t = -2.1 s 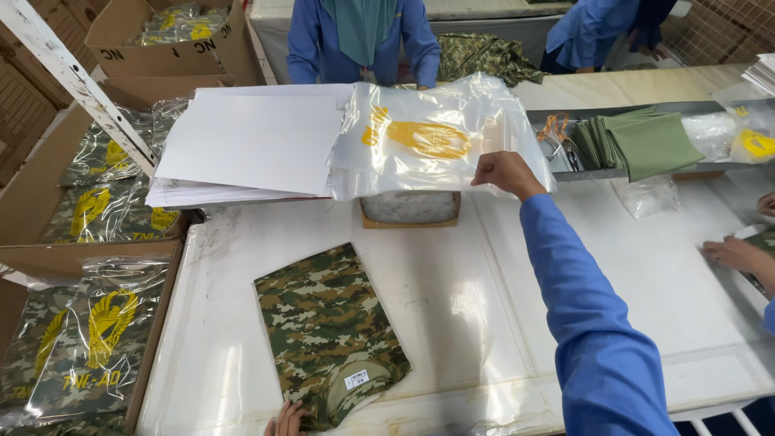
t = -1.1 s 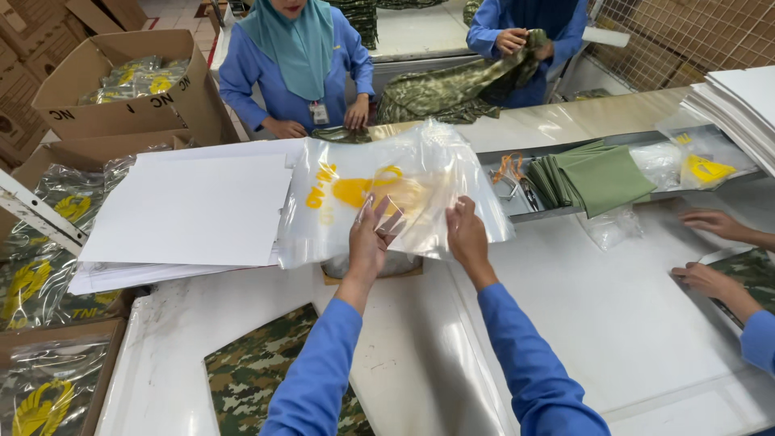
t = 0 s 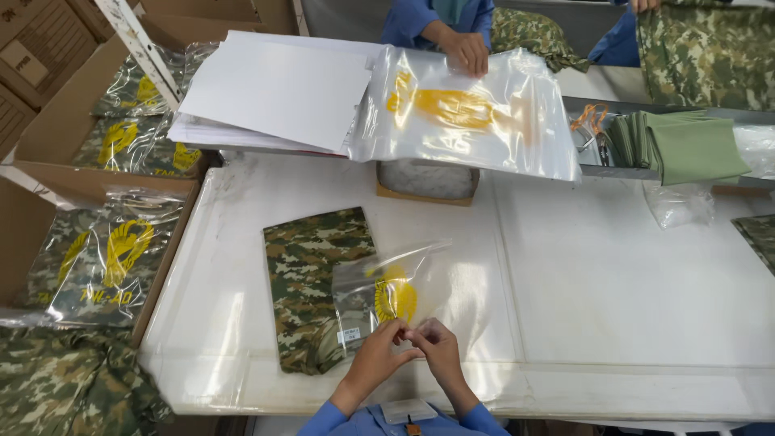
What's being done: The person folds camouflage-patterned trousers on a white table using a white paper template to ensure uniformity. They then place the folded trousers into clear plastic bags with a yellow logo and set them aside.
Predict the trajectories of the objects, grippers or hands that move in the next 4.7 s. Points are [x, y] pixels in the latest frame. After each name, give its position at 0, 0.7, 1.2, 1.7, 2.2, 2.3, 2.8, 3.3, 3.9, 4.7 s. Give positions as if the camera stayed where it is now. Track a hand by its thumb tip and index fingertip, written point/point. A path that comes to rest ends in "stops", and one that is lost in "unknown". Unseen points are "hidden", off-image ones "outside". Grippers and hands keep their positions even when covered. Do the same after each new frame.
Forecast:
clear plastic bag with yellow logo: [394, 297] [347, 308] [311, 291] [118, 223] [196, 185] [208, 185] [274, 178] [304, 180] [304, 183] [282, 180]
left hand: [419, 354]/[405, 341] [335, 322]/[337, 316] [249, 311]/[232, 298] [88, 289]/[70, 265] [241, 225]/[225, 215] [243, 228]/[228, 216] [259, 220]/[247, 207] [269, 233]/[259, 222] [260, 238]/[255, 236] [252, 243]/[251, 242]
right hand: [410, 341]/[420, 346] [378, 333]/[407, 305] [374, 283]/[364, 272] [234, 212]/[219, 207] [261, 217]/[264, 190] [264, 212]/[263, 197] [351, 191]/[354, 193] [364, 208]/[367, 210] [320, 262]/[307, 237] [259, 252]/[260, 260]

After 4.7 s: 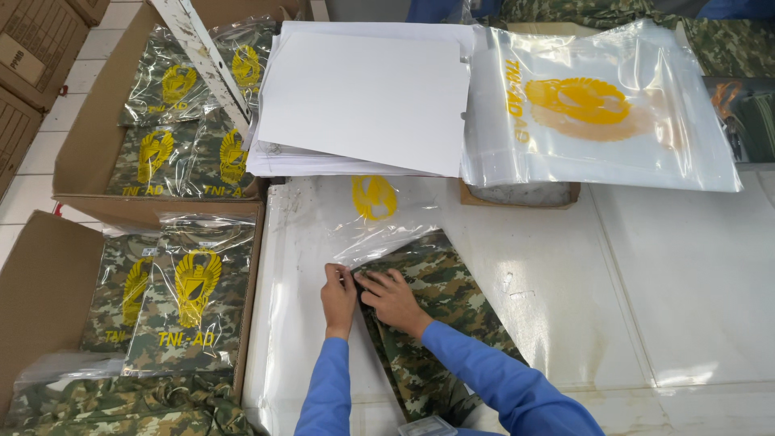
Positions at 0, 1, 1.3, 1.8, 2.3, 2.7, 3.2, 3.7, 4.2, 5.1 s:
folded camouflage garment: [434, 317] [405, 337] [406, 341] [406, 341] [385, 340] [413, 348] [463, 362] [359, 312] [195, 306] [201, 296]
clear plastic bag with yellow logo: [374, 203] [379, 207] [388, 220] [405, 337] [391, 333] [418, 336] [464, 342] [357, 301] [195, 295] [200, 292]
bunch of loose camouflage garments: [133, 408] [133, 408] [133, 408] [133, 408] [133, 408] [133, 408] [133, 408] [133, 408] [133, 408] outside
left hand: [350, 279]/[348, 278] [338, 280]/[333, 282] [338, 309]/[333, 316] [331, 397]/[334, 409] [388, 418]/[381, 387] [424, 432]/[404, 398] outside outside outside outside
right hand: [370, 296]/[371, 305] [443, 270]/[453, 275] [462, 302]/[468, 305] [489, 433]/[496, 430] [518, 336]/[516, 333] [530, 339]/[529, 335] outside/[531, 413] [401, 363]/[412, 346] [220, 337]/[232, 307] outside

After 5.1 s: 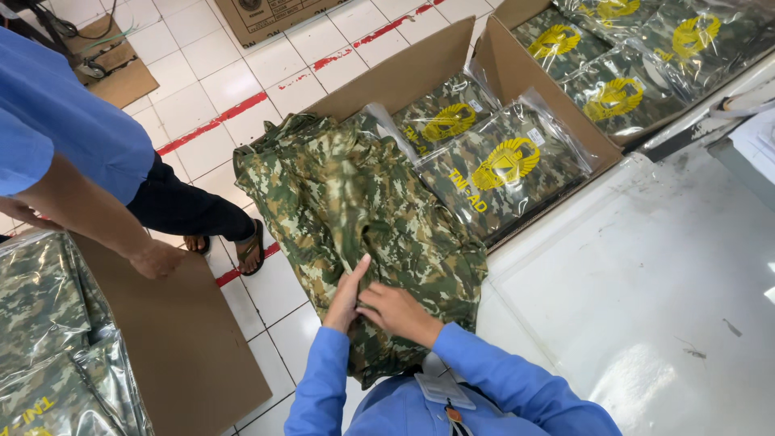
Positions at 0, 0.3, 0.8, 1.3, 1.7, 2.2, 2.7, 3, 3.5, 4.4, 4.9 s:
bunch of loose camouflage garments: [361, 236] [362, 244] [367, 241] [366, 257] [339, 253] [318, 260] [341, 246] [362, 248] [366, 241] [369, 252] [362, 246]
left hand: [379, 260]/[366, 267] [361, 279]/[358, 277] [353, 287]/[363, 279] [290, 312]/[299, 295] [212, 330]/[222, 333] [148, 372]/[100, 366] [237, 372]/[189, 346] [321, 355]/[302, 339] [334, 267]/[344, 272] [332, 281]/[334, 274] [330, 298]/[332, 286]
right hand: [369, 307]/[367, 301] [410, 282]/[417, 266] [370, 312]/[368, 285] [447, 245]/[443, 242] [411, 266]/[413, 246] [456, 267]/[452, 250] [445, 275]/[472, 259] [431, 269]/[464, 238] [341, 297]/[335, 282] [454, 247]/[473, 246] [428, 247]/[452, 236]

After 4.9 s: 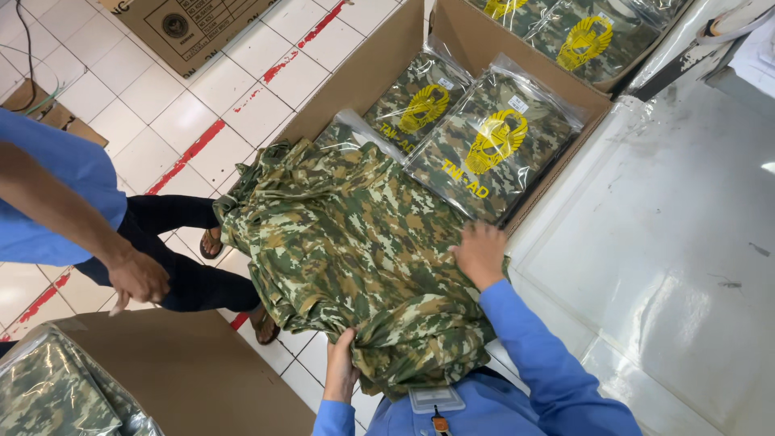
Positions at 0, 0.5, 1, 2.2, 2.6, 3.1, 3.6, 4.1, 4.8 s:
bunch of loose camouflage garments: [369, 260] [367, 263] [365, 265] [345, 291] [340, 327] [327, 330] [320, 340] outside [252, 427]
left hand: [359, 338]/[358, 324] [345, 328]/[360, 320] [362, 327]/[355, 321] [316, 363]/[326, 342] [271, 409]/[280, 383] outside/[263, 410] outside/[260, 393] outside [202, 403]/[212, 388]
right hand: [444, 257]/[464, 238] [378, 334]/[373, 330] [387, 328]/[394, 291] [329, 422]/[308, 376] [349, 275]/[364, 255] [405, 258]/[437, 224] [389, 272]/[387, 250] outside outside/[294, 435]

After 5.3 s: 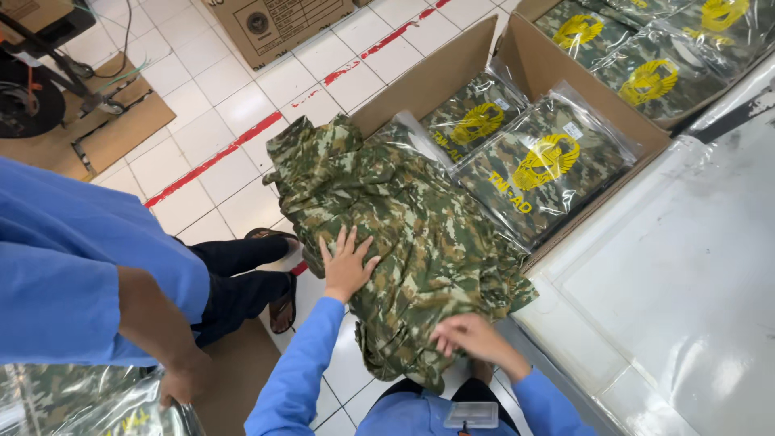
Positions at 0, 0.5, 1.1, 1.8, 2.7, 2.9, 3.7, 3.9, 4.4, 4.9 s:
bunch of loose camouflage garments: [400, 248] [381, 244] stops
camouflage T-shirt: hidden hidden [399, 275] outside outside outside outside outside outside outside
left hand: [377, 258]/[368, 244] [386, 238]/[377, 218] [393, 290]/[396, 277] outside [568, 310]/[572, 287] [548, 332]/[555, 312] [742, 329]/[727, 301] [706, 326]/[697, 298] [722, 288]/[716, 260] [573, 343]/[559, 313]
right hand: [444, 337]/[436, 345] [464, 257]/[468, 258] [407, 293]/[406, 290] outside outside outside outside outside outside outside

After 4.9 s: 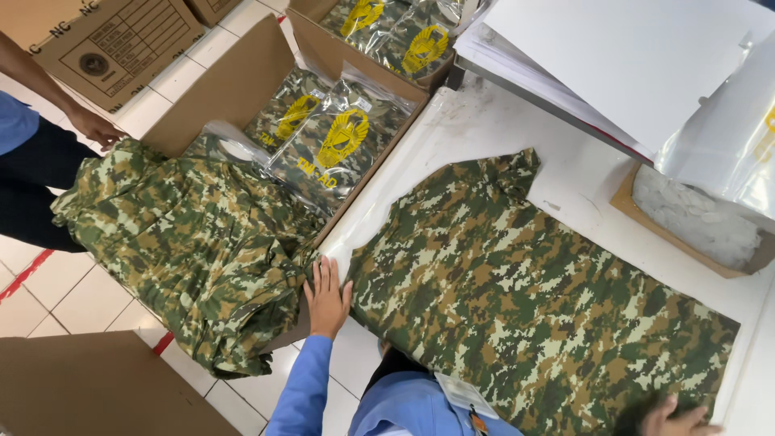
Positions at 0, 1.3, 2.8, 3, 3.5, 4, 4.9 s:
camouflage T-shirt: [533, 303] [533, 303] [533, 303] [533, 303] [544, 303] [542, 312] [527, 337]
white paper template: [618, 61] [469, 296] [448, 288] [452, 288] [430, 308] stops
left hand: [355, 291]/[340, 267] [350, 292]/[330, 274] [378, 320]/[373, 290] [380, 317]/[379, 288] [424, 210]/[416, 210] [452, 184]/[444, 184] [391, 252]/[395, 256]
right hand: [678, 384]/[711, 393] [509, 391]/[504, 361] [506, 331]/[510, 334] [508, 330]/[525, 327] [569, 316]/[579, 323] [727, 359]/[731, 348] [482, 302]/[478, 294]

